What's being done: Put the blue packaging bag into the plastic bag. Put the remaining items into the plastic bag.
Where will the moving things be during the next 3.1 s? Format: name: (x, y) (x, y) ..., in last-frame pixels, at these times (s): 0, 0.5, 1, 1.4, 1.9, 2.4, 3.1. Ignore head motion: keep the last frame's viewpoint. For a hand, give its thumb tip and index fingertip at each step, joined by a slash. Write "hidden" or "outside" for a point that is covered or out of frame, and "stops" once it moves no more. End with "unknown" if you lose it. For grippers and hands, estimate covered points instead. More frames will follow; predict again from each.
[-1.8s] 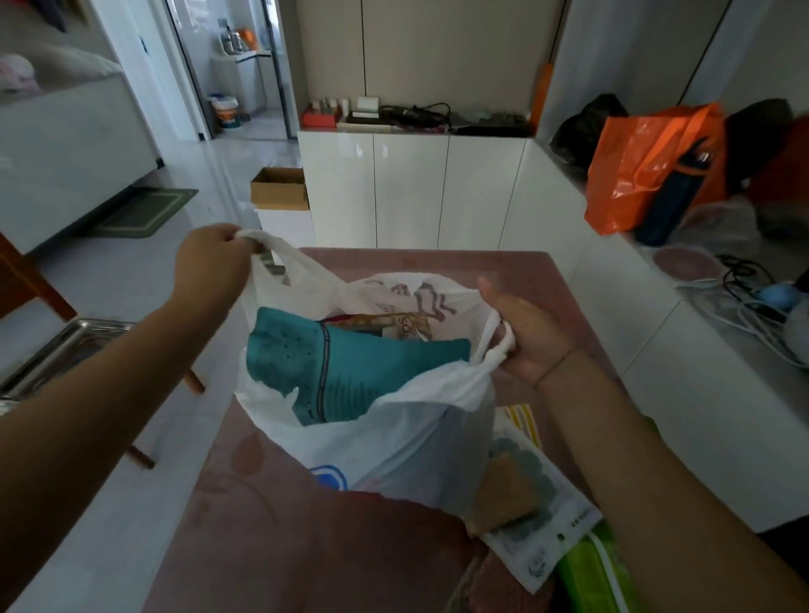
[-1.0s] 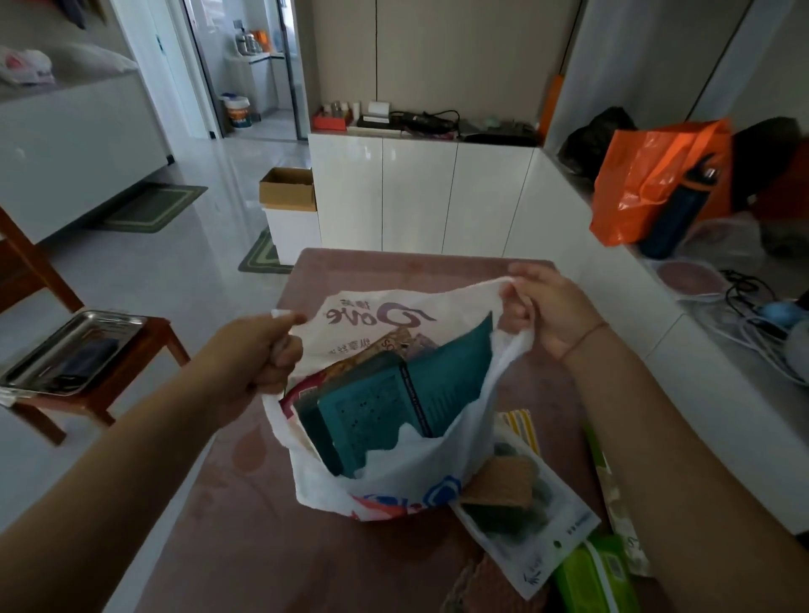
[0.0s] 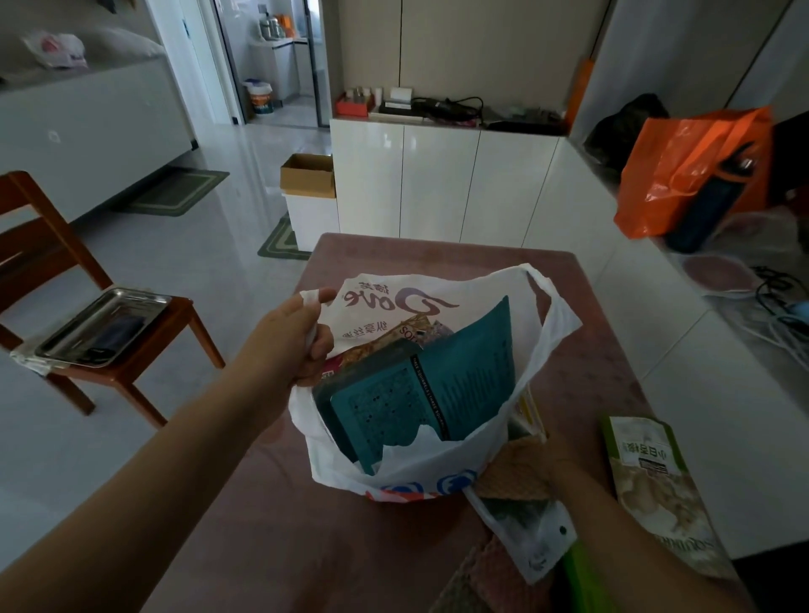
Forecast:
white plastic shopping bag: (417, 404) (414, 403) (412, 409) (412, 423) (405, 425) (421, 409) (424, 407)
bunch of flat packets with tan scouring pad: (516, 478) (595, 389) (706, 68) (372, 335) (344, 356) (370, 350) (370, 350)
pink and brown scouring pads: (490, 581) (490, 581) (490, 581) (490, 581) (490, 581) (490, 581) (444, 575)
left hand: (318, 297)/(345, 296) (326, 293)/(352, 288) (322, 289)/(347, 283) (274, 299)/(293, 280) (306, 293)/(332, 286) (311, 310)/(339, 294) (316, 313)/(342, 308)
right hand: (517, 439)/(538, 443) (595, 374)/(619, 355) (683, 89)/(779, 9) (402, 341)/(393, 308) (323, 388)/(341, 326) (501, 488)/(481, 494) (475, 594)/(459, 556)

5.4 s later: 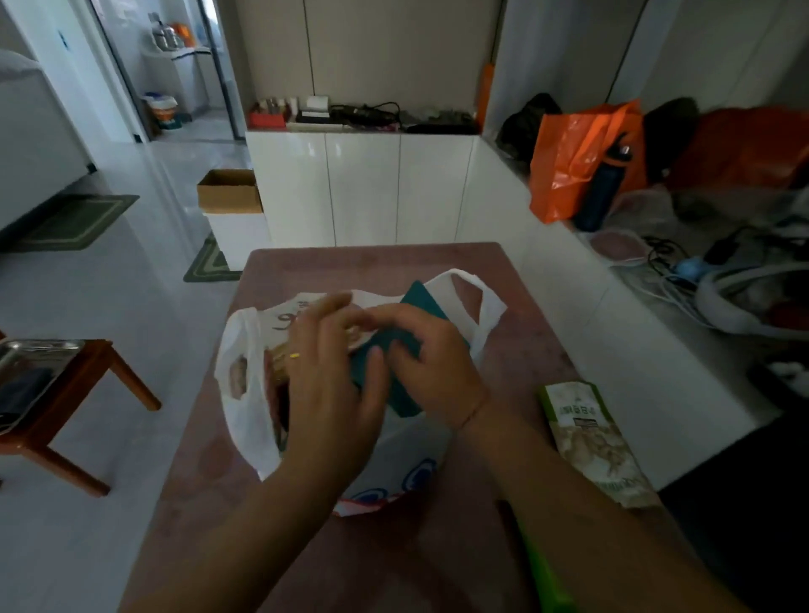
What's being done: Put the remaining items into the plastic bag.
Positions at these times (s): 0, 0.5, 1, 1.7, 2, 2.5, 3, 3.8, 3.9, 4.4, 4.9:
white plastic shopping bag: (367, 404) (367, 404) (367, 404) (370, 427) (376, 427) (382, 434) (337, 407) (337, 407) (337, 407) (337, 407) (373, 430)
green wet wipes pack: (544, 569) (570, 553) (566, 470) (330, 333) (327, 350) (343, 334) (352, 333) stops
green and beige snack pouch: (594, 442) (594, 442) (594, 442) (594, 442) (594, 442) (594, 442) (594, 442) (595, 454) (596, 455) (544, 278) (351, 326)
right hand: (389, 337)/(361, 320) (545, 493)/(580, 491) (566, 466)/(553, 438) (359, 336)/(345, 301) (349, 356)/(328, 324) (361, 348)/(357, 325) (523, 358)/(528, 345) (595, 453)/(607, 437) (588, 452)/(597, 440) (553, 267)/(536, 244) (379, 324)/(357, 312)

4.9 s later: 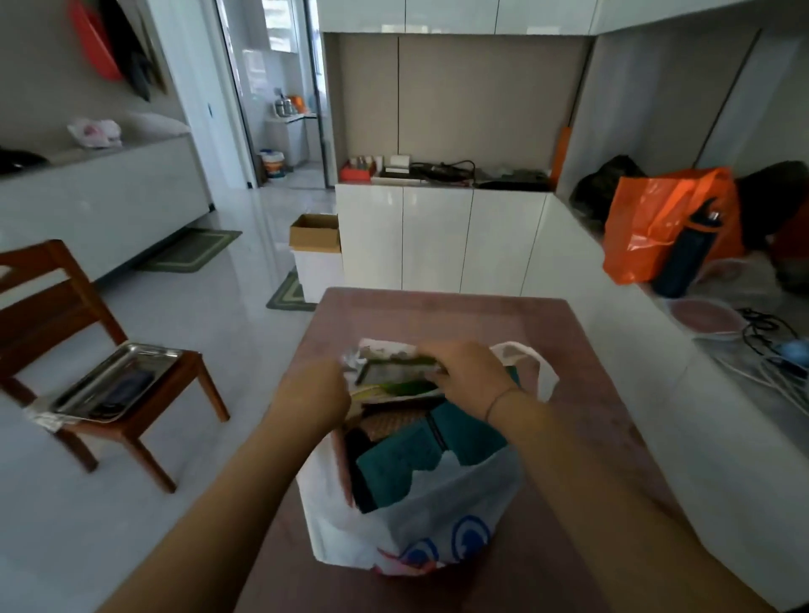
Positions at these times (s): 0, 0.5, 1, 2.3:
white plastic shopping bag: (411, 474) (413, 480) (418, 473) (442, 490)
green and beige snack pouch: (398, 368) (423, 390) (428, 394) (428, 394)
left hand: (332, 384)/(335, 369) (346, 342)/(355, 320) (352, 342)/(347, 319) (396, 338)/(396, 314)
right hand: (425, 368)/(405, 355) (368, 410)/(362, 404) (500, 347)/(509, 361) (523, 362)/(532, 382)

